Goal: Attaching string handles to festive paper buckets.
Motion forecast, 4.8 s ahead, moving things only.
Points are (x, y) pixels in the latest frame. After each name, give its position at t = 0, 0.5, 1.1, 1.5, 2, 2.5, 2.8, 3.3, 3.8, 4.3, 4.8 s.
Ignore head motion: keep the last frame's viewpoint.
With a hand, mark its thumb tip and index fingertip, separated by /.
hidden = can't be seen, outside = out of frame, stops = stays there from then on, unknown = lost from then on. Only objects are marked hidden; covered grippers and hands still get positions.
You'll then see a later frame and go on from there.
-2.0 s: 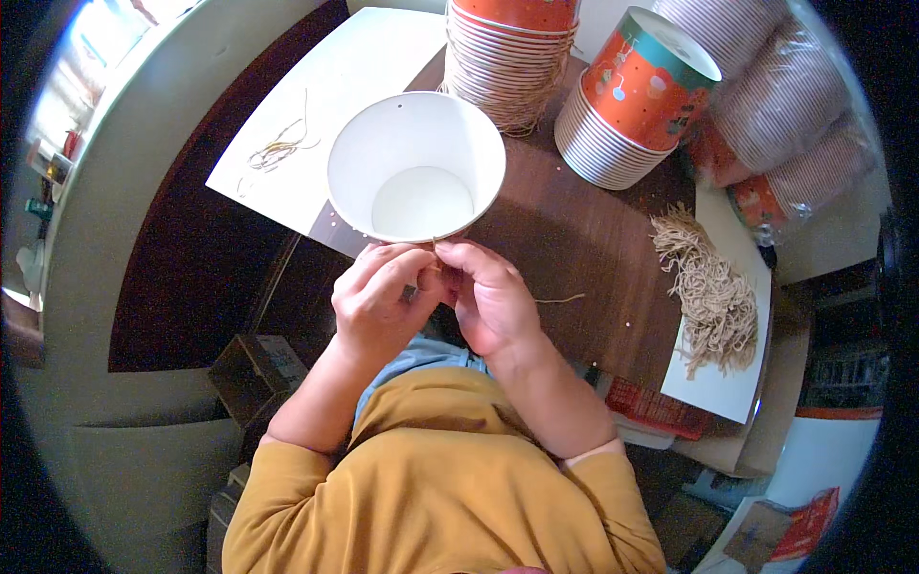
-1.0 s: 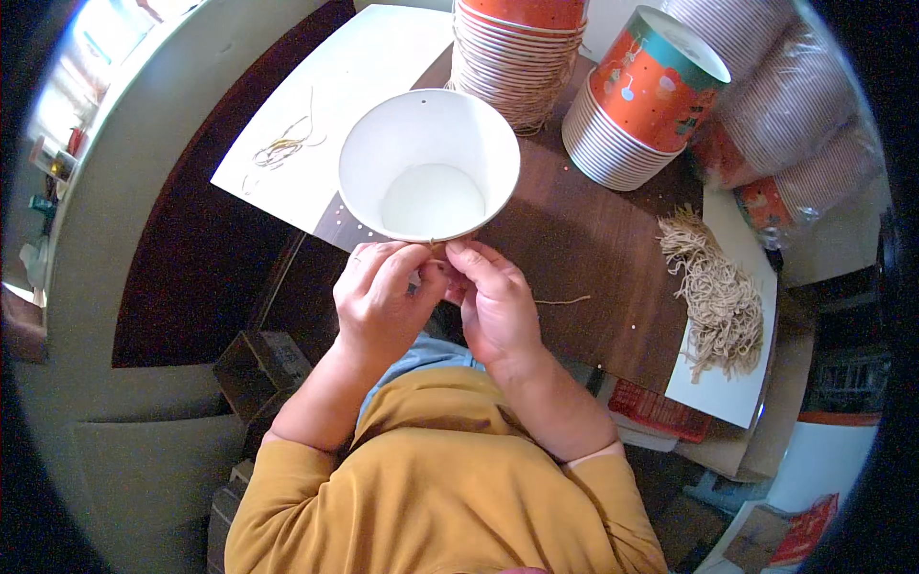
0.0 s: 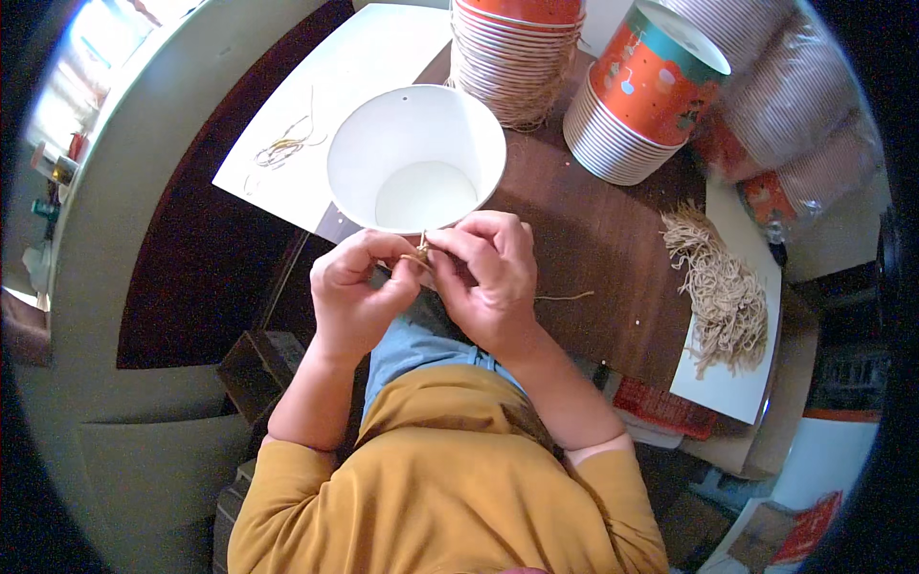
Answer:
orange festive paper bucket: (416, 161) (413, 160) (412, 157) (409, 159) (429, 161) (541, 181) (555, 207) (555, 207) (555, 207) (555, 207) (637, 250)
twine handle string: (422, 254) (412, 249) (421, 251) (407, 259) (441, 277) (516, 292) (557, 228) (549, 173) (584, 219) (564, 220) (554, 248)
left hand: (407, 259)/(410, 254) (396, 257)/(399, 251) (403, 270)/(404, 261) (396, 280)/(392, 268) (426, 304)/(422, 298) (429, 354)/(444, 365) (525, 218)/(508, 242) (493, 162)/(478, 199) (530, 129)/(521, 123) (515, 238)/(519, 209) (517, 263)/(524, 239)
right hand: (441, 250)/(438, 234) (444, 243)/(440, 234) (435, 242)/(438, 228) (418, 260)/(412, 245) (470, 240)/(461, 227) (633, 208)/(635, 199) (621, 296)/(595, 149) (603, 180)/(601, 180) (562, 150)/(560, 150) (567, 221)/(568, 224) (575, 251)/(570, 250)

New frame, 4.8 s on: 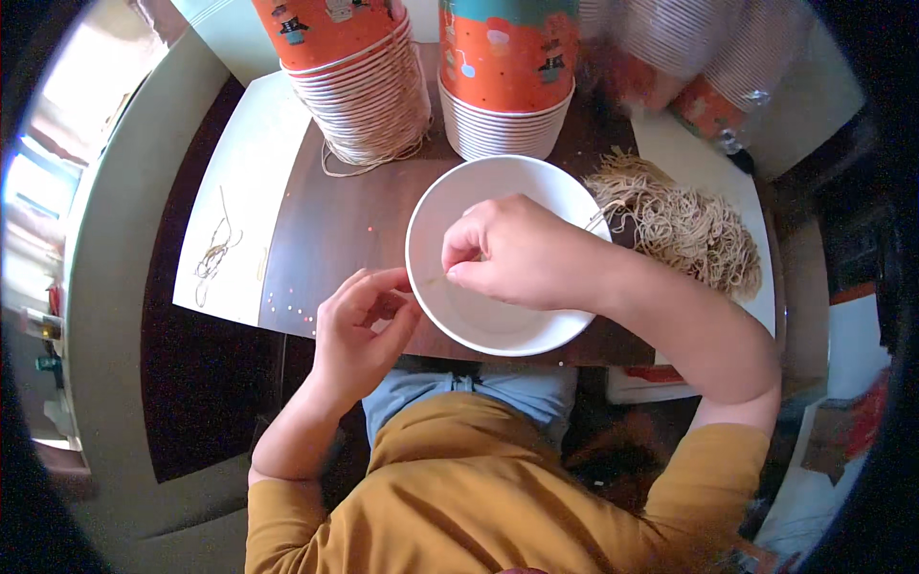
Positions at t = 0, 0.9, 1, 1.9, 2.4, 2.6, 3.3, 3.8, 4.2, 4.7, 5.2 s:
orange festive paper bucket: (505, 258) hidden hidden (508, 252) (508, 249) (508, 249) (472, 287) (436, 308) (472, 273) (495, 274) (426, 202)
twine handle string: (441, 277) (432, 282) (432, 282) (423, 280) (427, 278) (434, 273) (411, 321) (378, 314) (404, 302) (448, 327) (415, 285)
right hand: (463, 273)/(462, 271) (457, 276)/(454, 276) (457, 276)/(453, 276) (442, 278)/(434, 275) (445, 271)/(445, 267) (444, 274)/(442, 267) (435, 332)/(441, 307) (417, 268)/(406, 246) (431, 308)/(425, 298) (447, 372)/(459, 369) (438, 302)/(435, 285)

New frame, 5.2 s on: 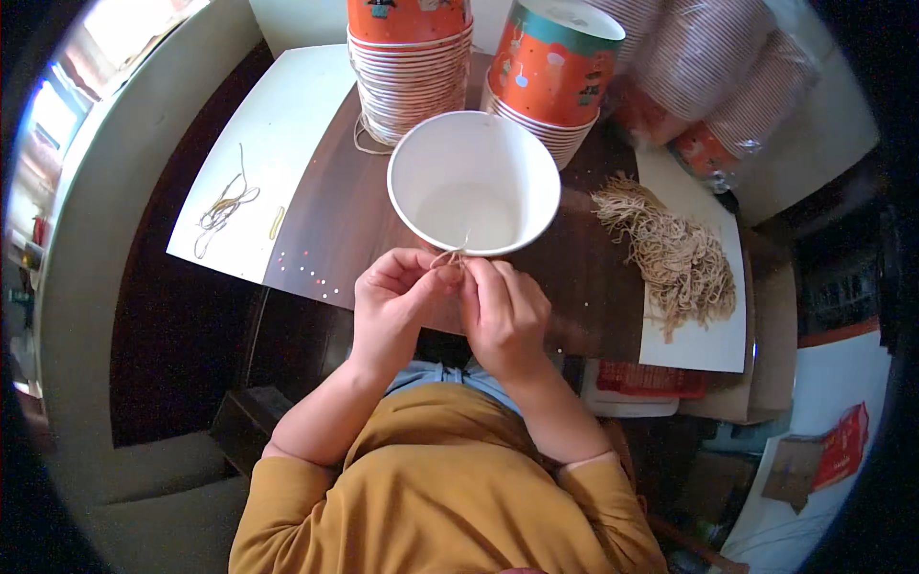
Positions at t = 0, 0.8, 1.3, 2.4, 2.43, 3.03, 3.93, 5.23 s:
orange festive paper bucket: (474, 184) (379, 177) (377, 177) (415, 175) (415, 175) (404, 176) (396, 180) outside
twine handle string: (452, 255) (404, 244) (401, 246) (405, 242) (405, 242) (398, 247) (386, 229) hidden
left hand: (442, 270)/(441, 265) (402, 263)/(397, 258) (403, 265)/(398, 259) (392, 269)/(389, 259) (391, 268)/(388, 258) (378, 263)/(373, 263) (383, 265)/(377, 266) outside
right hand: (469, 275)/(471, 258) (424, 267)/(424, 259) (423, 257)/(427, 250) (412, 249)/(387, 239) (412, 250)/(387, 240) (426, 243)/(404, 249) (397, 273)/(405, 262) outside

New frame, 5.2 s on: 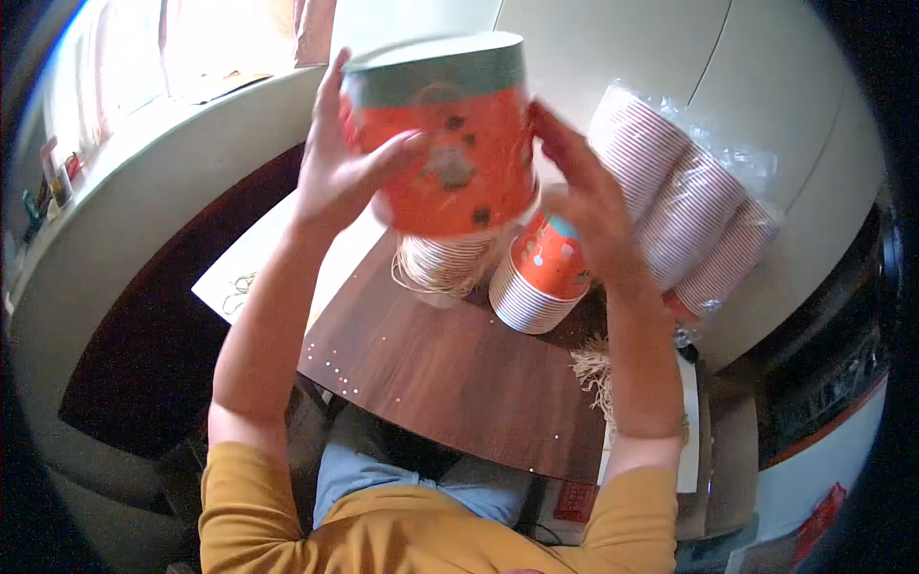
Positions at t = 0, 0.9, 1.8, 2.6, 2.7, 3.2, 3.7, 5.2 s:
orange festive paper bucket: (441, 136) (471, 193) stops
orange festive paper bucket: (553, 254) (563, 238) (548, 308) (500, 345) (503, 349) (503, 349) (503, 349) (476, 366)
twine handle string: hidden hidden hidden (606, 335) (616, 330) (603, 285) (520, 334) (511, 344)
left hand: (420, 142)/(343, 55) (494, 256)/(468, 203) (504, 377)/(495, 311) (448, 409)/(465, 390) (445, 403)/(464, 376) (520, 308)/(531, 285) (503, 330)/(504, 323) (423, 345)/(413, 327)
right hand: (527, 187)/(532, 109) (571, 241)/(585, 223) (587, 370)/(588, 357) (609, 334)/(611, 332) (621, 323)/(620, 322) (614, 267)/(605, 273) (519, 332)/(513, 329) (520, 345)/(523, 340)

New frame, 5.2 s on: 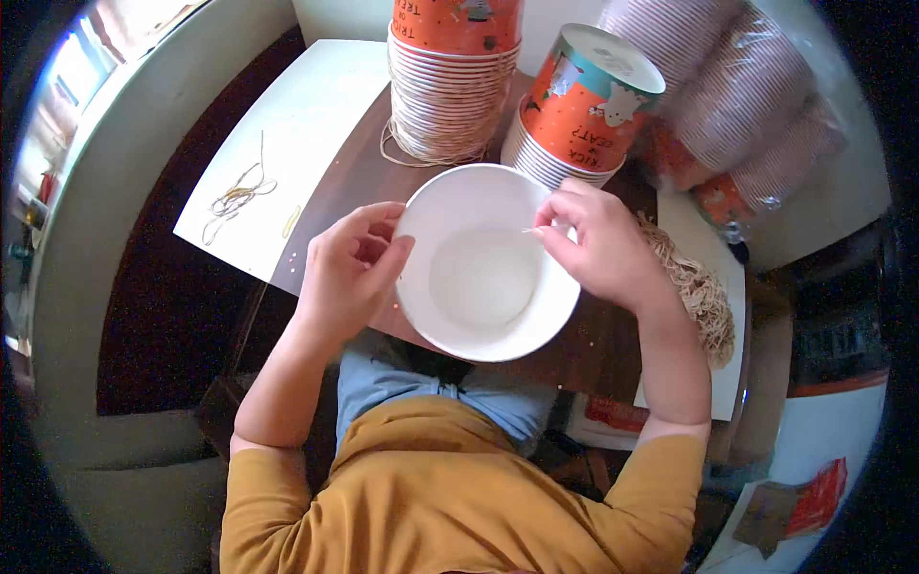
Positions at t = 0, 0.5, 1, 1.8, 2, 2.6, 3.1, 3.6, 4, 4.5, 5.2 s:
orange festive paper bucket: (487, 263) (478, 258) (454, 259) (474, 261) (475, 260) (481, 260) (463, 235) (441, 226) (435, 228) (432, 235) (366, 221)
twine handle string: (534, 231) (542, 233) (499, 244) (402, 258) (399, 258) (398, 266) (404, 278) (428, 308) (414, 325) (413, 319) (378, 320)
left hand: (413, 241)/(402, 216) (407, 285)/(401, 234) (390, 301)/(379, 252) (375, 278)/(381, 250) (380, 275)/(384, 247) (389, 273)/(389, 267) (347, 282)/(355, 285) (422, 330)/(429, 314) (403, 337)/(413, 328) (402, 340)/(409, 334) (378, 314)/(373, 309)
right hand: (546, 233)/(551, 226) (553, 239)/(560, 234) (488, 248)/(490, 241) (414, 256)/(415, 255) (411, 253)/(410, 254) (417, 269)/(412, 256) (473, 336)/(481, 304) (427, 371)/(441, 373) (439, 336)/(429, 312) (436, 341)/(432, 319) (400, 309)/(400, 298)

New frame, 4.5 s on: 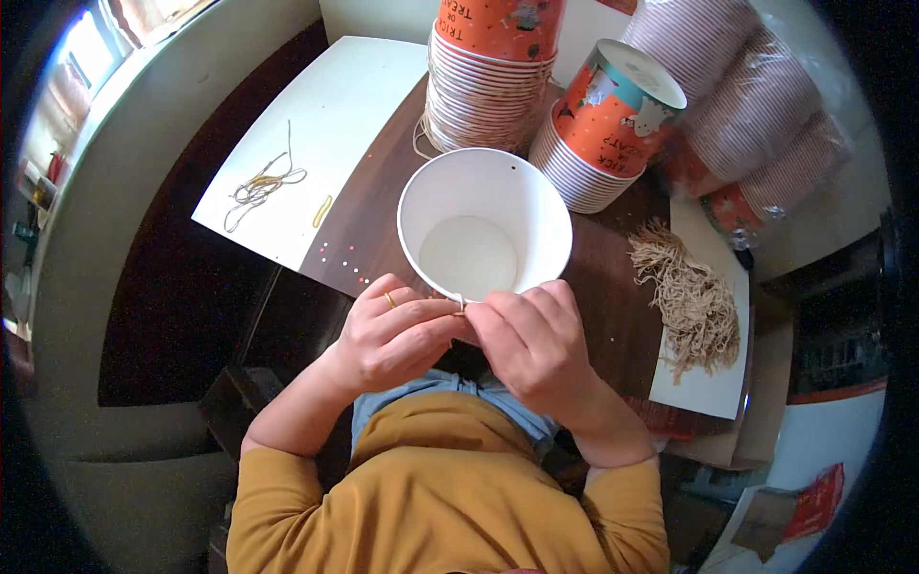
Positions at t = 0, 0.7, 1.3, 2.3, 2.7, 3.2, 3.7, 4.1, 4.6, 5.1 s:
orange festive paper bucket: (484, 227) (414, 211) (397, 204) (401, 210) (400, 209) (396, 210) (394, 201) (404, 198) (420, 214) (519, 256)
twine handle string: (461, 307) (420, 309) (408, 304) (417, 306) (412, 301) (401, 303) (407, 304) (394, 309) (439, 326) (471, 262)
left hand: (446, 328)/(458, 321) (423, 303)/(417, 297) (400, 301)/(394, 294) (409, 312)/(414, 301) (400, 315)/(404, 305) (386, 309)/(389, 299) (394, 306)/(398, 306) (391, 316)/(384, 305) (396, 388)/(397, 380) (299, 219)/(313, 215)
right hand: (484, 328)/(482, 306) (442, 299)/(442, 288) (431, 287)/(409, 278) (433, 287)/(422, 286) (442, 280)/(429, 283) (426, 279)/(411, 279) (432, 275)/(443, 270) (402, 313)/(394, 283) (467, 295)/(463, 285) (605, 304)/(600, 298)

